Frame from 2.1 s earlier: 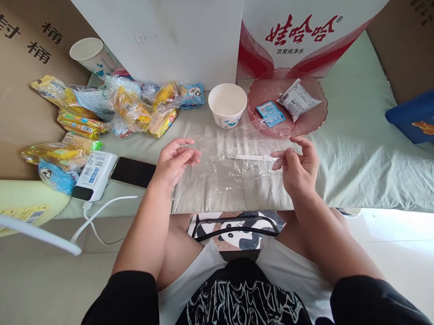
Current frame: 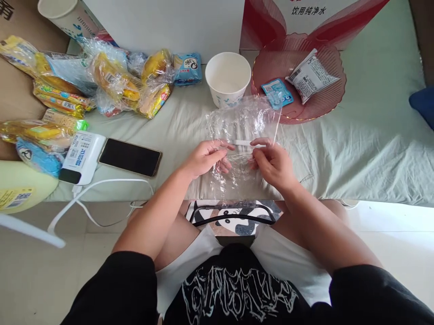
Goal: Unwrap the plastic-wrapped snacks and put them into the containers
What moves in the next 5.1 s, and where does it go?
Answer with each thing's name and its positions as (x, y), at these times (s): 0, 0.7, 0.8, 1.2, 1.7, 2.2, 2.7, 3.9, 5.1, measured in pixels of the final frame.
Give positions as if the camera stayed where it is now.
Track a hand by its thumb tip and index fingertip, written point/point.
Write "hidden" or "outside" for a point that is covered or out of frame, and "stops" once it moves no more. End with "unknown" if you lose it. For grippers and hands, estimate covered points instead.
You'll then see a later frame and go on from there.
clear plastic wrap: (241, 144) (238, 162) (237, 157) (236, 146) (241, 156) (248, 139) (242, 150) hidden hidden
clear plastic wrap: (186, 70) (186, 70) (186, 70) (186, 70) (186, 70) (186, 70) (186, 70) (186, 70) (190, 98)
blue snack packets: (188, 70) (188, 70) (188, 70) (188, 70) (188, 70) (188, 70) (188, 70) (188, 70) (190, 98)
left hand: (234, 154)/(235, 150) (221, 142)/(214, 147) (222, 146)/(213, 139) (225, 152)/(226, 148) (213, 137)/(216, 153) (218, 136)/(211, 135) (237, 146)/(238, 150) (247, 67)/(239, 55) (178, 91)/(194, 101)
right hand: (249, 149)/(248, 149) (268, 142)/(258, 139) (260, 144)/(262, 127) (250, 150)/(255, 142) (270, 143)/(260, 156) (260, 144)/(267, 147) (248, 154)/(253, 146) (263, 138)/(260, 134) (255, 148)/(249, 137)

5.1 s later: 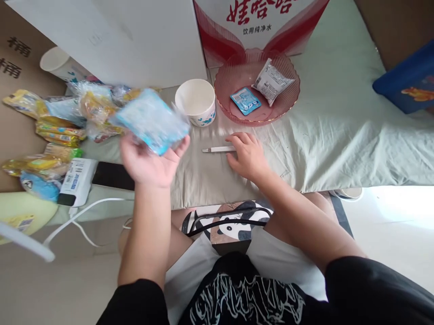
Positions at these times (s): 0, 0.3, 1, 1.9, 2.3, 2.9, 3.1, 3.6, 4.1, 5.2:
clear plastic wrap: (151, 121) (193, 149) (209, 163) (196, 147) (196, 148) (173, 135) (190, 145) (204, 161) (201, 164) (208, 179)
blue snack packets: (151, 121) (193, 146) (208, 162) (194, 146) (194, 147) (173, 135) (190, 145) (204, 161) (208, 166) (212, 163)
white utility knife: (222, 149) (227, 147) (225, 158) (215, 150) (211, 150) (227, 148) (233, 144) (237, 145) stops
left hand: (131, 119)/(153, 123) (175, 136)/(200, 139) (207, 166)/(211, 155) (201, 157)/(188, 134) (202, 156)/(189, 134) (170, 143)/(165, 127) (185, 151)/(181, 136) (196, 163)/(193, 155) (179, 152)/(175, 154) (182, 180)/(186, 190)
right hand: (231, 153)/(225, 144) (232, 150)/(229, 148) (212, 161)/(220, 162) (220, 154)/(221, 154) (213, 159)/(217, 153) (231, 152)/(228, 149) (239, 149)/(237, 144) (219, 168)/(212, 149) (231, 159)/(225, 159) (234, 175)/(235, 178)

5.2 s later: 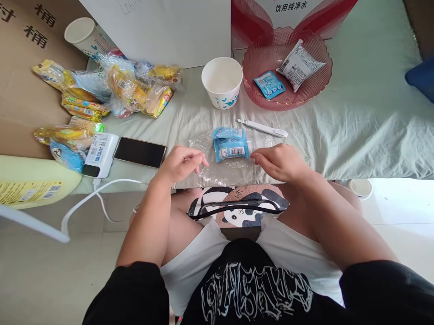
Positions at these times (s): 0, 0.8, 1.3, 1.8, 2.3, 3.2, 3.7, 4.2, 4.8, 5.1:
clear plastic wrap: (227, 158) (221, 165) (216, 164) (208, 161) (205, 159) (229, 148) (230, 143) (226, 142) (235, 150) (238, 146)
blue snack packets: (231, 144) (228, 146) (233, 138) (258, 109) (283, 79) stops
left hand: (204, 156)/(205, 168) (213, 145)/(210, 138) (203, 127)/(203, 131) (198, 131)/(200, 138) (201, 131)/(201, 140) (178, 105)/(195, 111) (200, 128)/(195, 123) (188, 124)/(186, 126) (180, 128)/(176, 129) (170, 111)/(177, 123)
right hand: (253, 155)/(252, 160) (234, 156)/(225, 137) (239, 141)/(234, 131) unknown

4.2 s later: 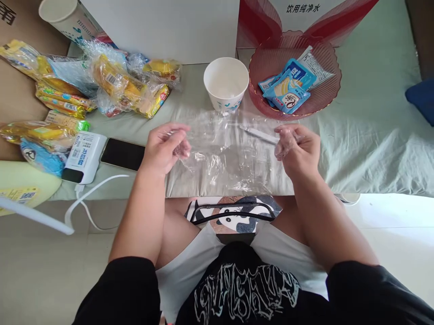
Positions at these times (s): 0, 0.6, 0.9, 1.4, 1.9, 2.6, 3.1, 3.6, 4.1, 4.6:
clear plastic wrap: (231, 153) (240, 165) (243, 161) (260, 183) (223, 171) (249, 169) (245, 177) (234, 157) (235, 147) (235, 148)
left hand: (189, 132)/(186, 133) (180, 135)/(175, 136) (168, 116)/(176, 130) (190, 144)/(191, 129) (168, 118)/(195, 110) (238, 161)/(237, 144) (218, 144)/(217, 151) (224, 149)/(218, 130) (222, 147)/(219, 144) (212, 143)/(208, 135)
right hand: (281, 130)/(275, 135) (301, 129)/(299, 134) (328, 124)/(300, 137) (315, 124)/(286, 131) (234, 174)/(237, 172) (247, 150)/(247, 152) (264, 143)/(252, 155) (242, 153)/(249, 150) (249, 151)/(249, 145) (248, 149)/(256, 137)

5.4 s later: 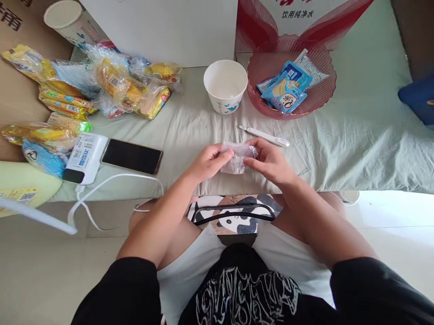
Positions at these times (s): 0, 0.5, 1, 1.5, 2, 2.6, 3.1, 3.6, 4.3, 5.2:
clear plastic wrap: (237, 157) (232, 58) hidden hidden hidden hidden hidden hidden hidden hidden
clear plastic wrap: (164, 74) (164, 74) (164, 74) (168, 76) (185, 103) (214, 129) (215, 133) (222, 124) (233, 138) (227, 154)
red and yellow snack packets: (163, 71) (163, 71) (163, 71) (164, 71) (200, 113) (217, 139) (216, 144) (222, 139) (220, 158) (222, 155)
left hand: (238, 151)/(234, 158) (218, 146)/(218, 149) (201, 149)/(203, 153) (198, 148)/(198, 154) (194, 132)/(196, 125) (216, 146)/(213, 130) (217, 155)/(216, 138) (222, 170)/(220, 124) (231, 174)/(229, 145) (226, 161)/(228, 144)
right hand: (240, 160)/(247, 149) (232, 82)/(236, 79) unknown

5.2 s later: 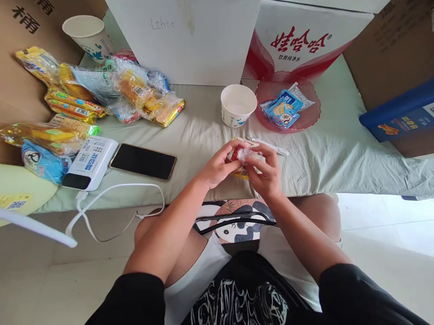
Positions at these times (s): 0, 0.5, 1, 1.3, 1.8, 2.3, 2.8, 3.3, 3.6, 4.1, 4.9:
white utility knife: (269, 146) (267, 145) (250, 146) (248, 146) (273, 145) (279, 146) stops
clear plastic wrap: (244, 159) (231, 143) (231, 135) (235, 133) (224, 135) (238, 151) (238, 150) (237, 154) (241, 156) (234, 158) (245, 157)
red and yellow snack packets: (239, 160) (230, 145) (230, 137) (233, 135) (222, 137) (238, 156) (245, 153) (244, 154) (244, 154) (244, 157) (308, 135)
left hand: (247, 163)/(246, 150) (237, 147)/(226, 140) (236, 145)/(220, 123) (241, 144)/(218, 118) (227, 139)/(206, 125) unknown
right hand: (247, 162)/(239, 162) (268, 156)/(264, 147) (261, 152)/(256, 161) (256, 155)/(254, 166) (275, 151)/(270, 151) (262, 159)/(264, 140) (294, 150)/(289, 143) (264, 165)/(258, 165) (265, 180)/(259, 180) (243, 164)/(243, 145) (297, 146)/(307, 125)

